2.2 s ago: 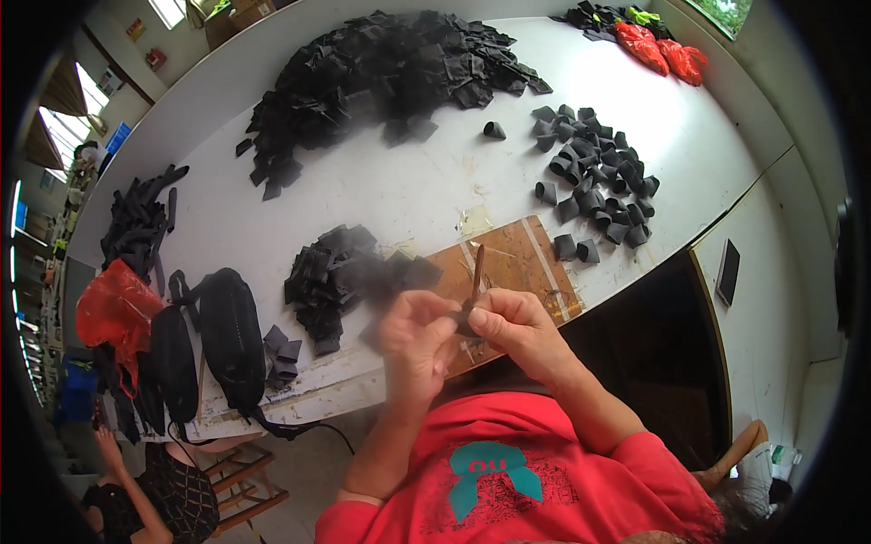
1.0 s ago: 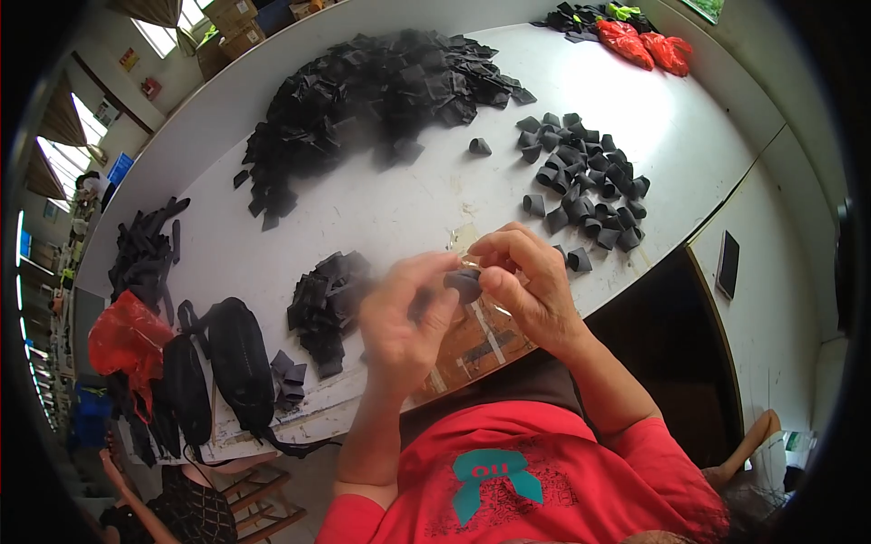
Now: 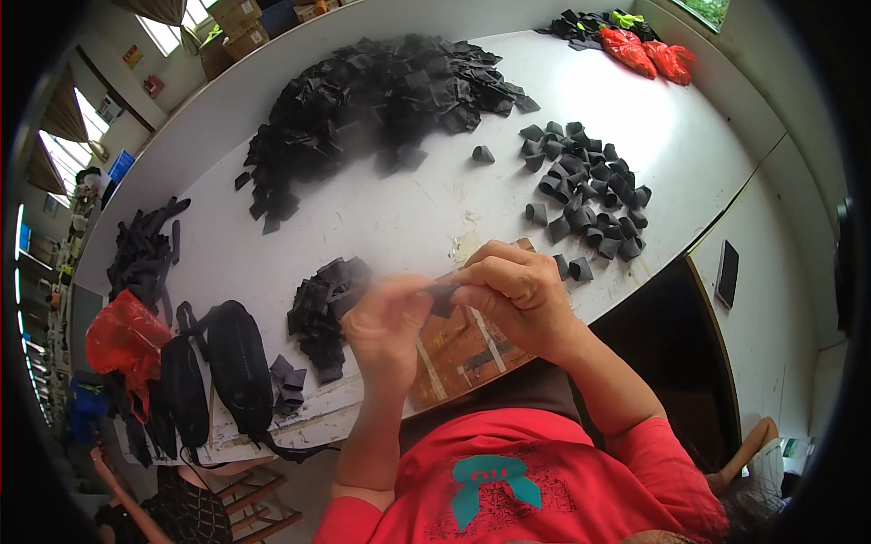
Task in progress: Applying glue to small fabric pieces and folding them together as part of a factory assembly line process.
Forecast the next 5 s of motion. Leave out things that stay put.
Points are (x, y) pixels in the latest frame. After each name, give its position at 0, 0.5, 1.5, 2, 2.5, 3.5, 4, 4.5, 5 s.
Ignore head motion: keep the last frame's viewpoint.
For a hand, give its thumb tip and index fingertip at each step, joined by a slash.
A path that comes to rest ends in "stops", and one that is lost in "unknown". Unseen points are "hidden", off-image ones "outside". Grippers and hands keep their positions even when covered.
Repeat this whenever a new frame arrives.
small black fabric piece: (441, 295) (461, 286) (533, 211) stops
small black fabric piece: hidden hidden (395, 293) (445, 334) (458, 354) (467, 299) (445, 300) (460, 290) (468, 291)
left hand: (425, 294)/(426, 286) (463, 291)/(457, 281) (430, 301)/(424, 298) (438, 345)/(435, 336) (447, 365)/(438, 347) (463, 302)/(459, 271) (417, 311)/(419, 294) (450, 296)/(452, 283) (453, 292)/(454, 279)
right hand: (460, 297)/(460, 282) (461, 302)/(468, 295) (526, 289)/(528, 283) (446, 361)/(456, 341) (464, 350)/(467, 341) (467, 304)/(478, 264) (468, 307)/(469, 290) (469, 302)/(466, 291) (475, 304)/(473, 292)

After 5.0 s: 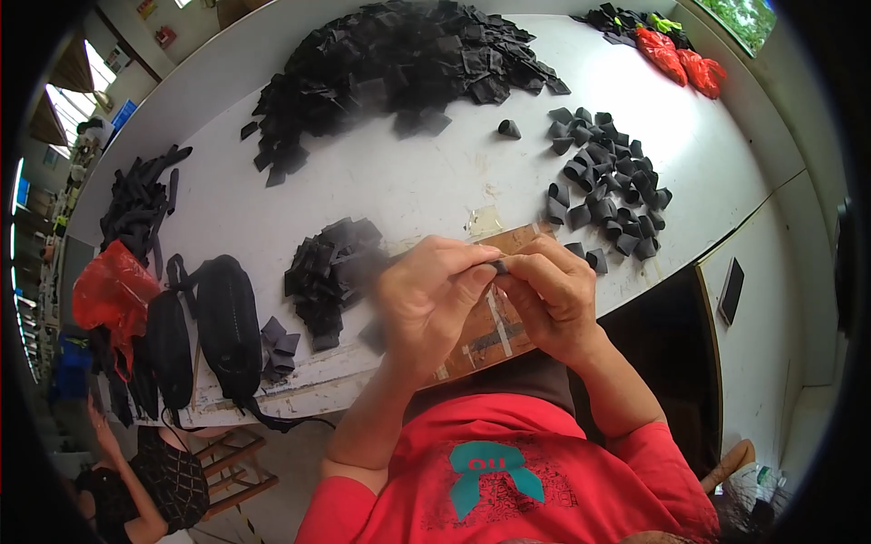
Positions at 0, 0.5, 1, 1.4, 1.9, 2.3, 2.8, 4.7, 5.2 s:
small black fabric piece: (498, 267) (558, 201) hidden hidden hidden hidden hidden hidden hidden
small black fabric piece: hidden (418, 263) (452, 283) (473, 300) (484, 318) (483, 271) (489, 273) (568, 190) hidden
left hand: (484, 266)/(487, 252) (425, 263)/(414, 255) (444, 283)/(441, 283) (460, 307)/(455, 306) (464, 314)/(461, 303) (452, 256)/(466, 239) (460, 272)/(459, 248) (415, 294)/(392, 286) (396, 298)/(394, 297)
right hand: (501, 282)/(503, 269) (573, 217)/(575, 216) (473, 326)/(477, 313) (485, 313)/(485, 299) (506, 306)/(497, 315) (495, 232)/(496, 272) (497, 245)/(492, 278) (577, 205)/(571, 217) (485, 324)/(487, 319)

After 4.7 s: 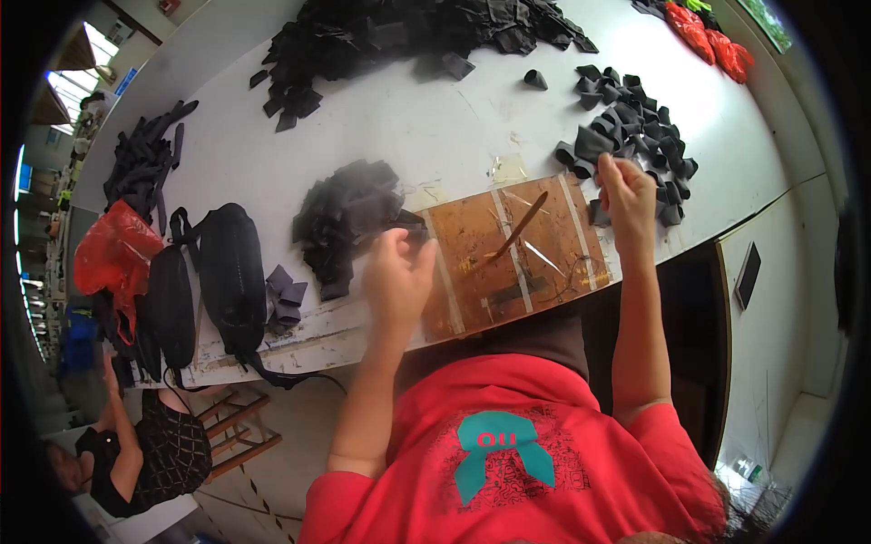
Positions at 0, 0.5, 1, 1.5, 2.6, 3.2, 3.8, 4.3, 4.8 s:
small black fabric piece: hidden (403, 250) (482, 277) (488, 285) (508, 224) (525, 214) (506, 206) (496, 207) (504, 207)
left hand: (428, 244)/(404, 236) (407, 249)/(406, 247) (474, 285)/(472, 275) (481, 286)/(479, 284) (470, 218)/(483, 194) (521, 216)/(523, 186) (467, 195)/(465, 185) (438, 192)/(443, 189) (485, 198)/(475, 175)
right hand: (601, 160)/(594, 172) (503, 277)/(505, 272) (488, 291)/(496, 276) (492, 297)/(503, 281) (531, 186)/(528, 223) (522, 237)/(547, 190) (524, 219)/(527, 195) (522, 235)/(534, 182) (514, 224)/(521, 210)

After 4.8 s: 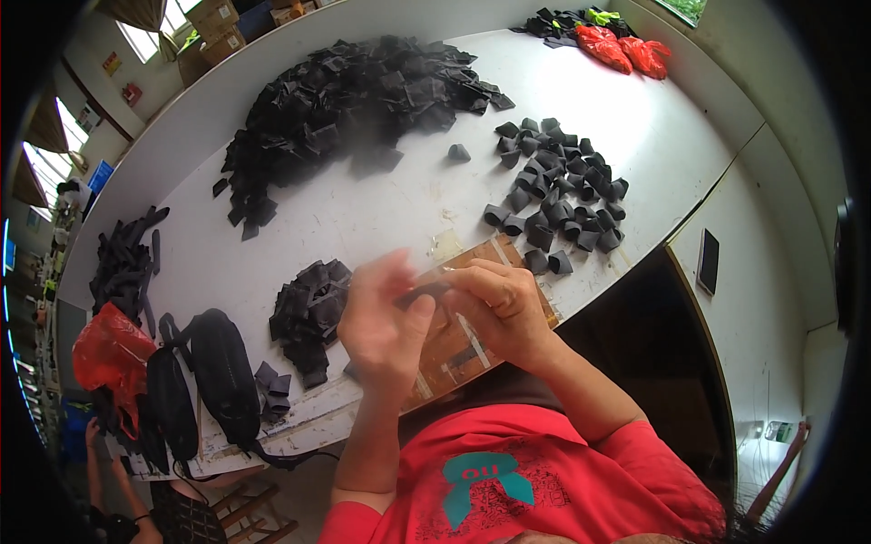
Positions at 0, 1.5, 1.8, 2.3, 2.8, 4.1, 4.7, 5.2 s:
small black fabric piece: (427, 290) (505, 199) hidden hidden hidden hidden hidden hidden
small black fabric piece: hidden (366, 364) (424, 365) (435, 340) (454, 365) (468, 342) (452, 351) (460, 352)
left hand: (406, 288)/(397, 270) (362, 363)/(351, 360) (413, 365)/(408, 358) (392, 349)/(407, 352) (430, 347)/(434, 350) (465, 347)/(459, 347) (441, 360)/(429, 340) (432, 352)/(433, 318)
right hand: (442, 299)/(446, 287) (529, 207)/(525, 208) (469, 353)/(468, 320) (455, 348)/(436, 327) (461, 368)/(448, 348) (468, 337)/(469, 335) (459, 348)/(457, 346) (463, 311)/(463, 337)

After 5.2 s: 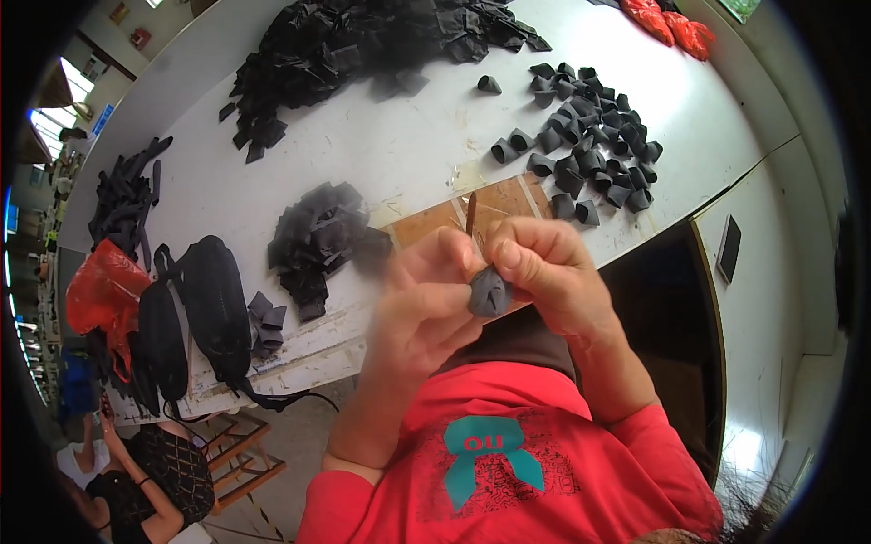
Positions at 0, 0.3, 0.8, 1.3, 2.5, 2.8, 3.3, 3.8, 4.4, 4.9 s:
small black fabric piece: (487, 292) (467, 230) (465, 218) (436, 203) (461, 206) (457, 215) (558, 116) hidden hidden hidden
small black fabric piece: hidden hidden hidden hidden hidden hidden hidden (359, 252) (429, 275) (431, 261)
left hand: (454, 289)/(458, 247) (430, 210)/(443, 188) (455, 222)/(438, 182) (382, 207)/(397, 197) (453, 208)/(449, 198) (447, 215)/(444, 202) (382, 249)/(370, 239) (377, 249)/(373, 251) (425, 284)/(427, 278) (421, 279)/(419, 273)
right hand: (496, 241)/(490, 275) (467, 180)/(463, 216) (472, 183)/(468, 211) (464, 229)/(475, 199) (469, 228)/(473, 215) (460, 234)/(467, 217) (568, 135)/(557, 147) (461, 288)/(459, 283) (441, 293)/(443, 271) (448, 286)/(448, 276)

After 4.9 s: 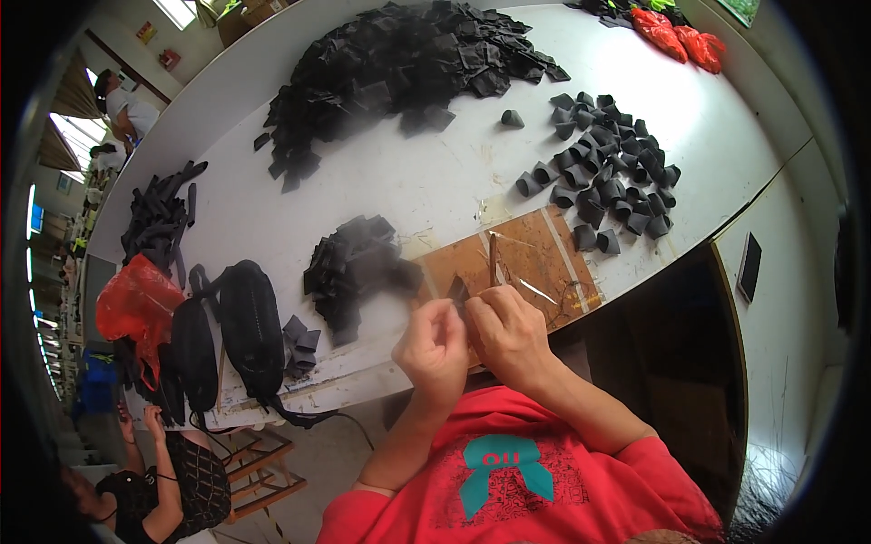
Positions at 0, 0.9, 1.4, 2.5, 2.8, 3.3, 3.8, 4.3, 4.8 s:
small black fabric piece: (459, 292) (486, 265) (469, 251) hidden hidden hidden hidden hidden hidden
small black fabric piece: (406, 276) hidden hidden (408, 273) (466, 292) (489, 328) (480, 310) (494, 309) (489, 255)
left hand: (450, 309)/(447, 303) (455, 249)/(466, 235) (435, 250)/(444, 236) (418, 279)/(406, 276) (450, 317)/(451, 308) (468, 323)/(470, 317) (469, 310)/(470, 309) (474, 305)/(472, 292) (465, 241)/(457, 219)
right hand: (474, 316)/(474, 306) (491, 230)/(490, 262) (487, 271)/(500, 243) (548, 262)/(539, 270) (469, 301)/(467, 311) (485, 316)/(488, 313) (493, 318)/(494, 310) (511, 296)/(506, 314) (497, 230)/(500, 245)

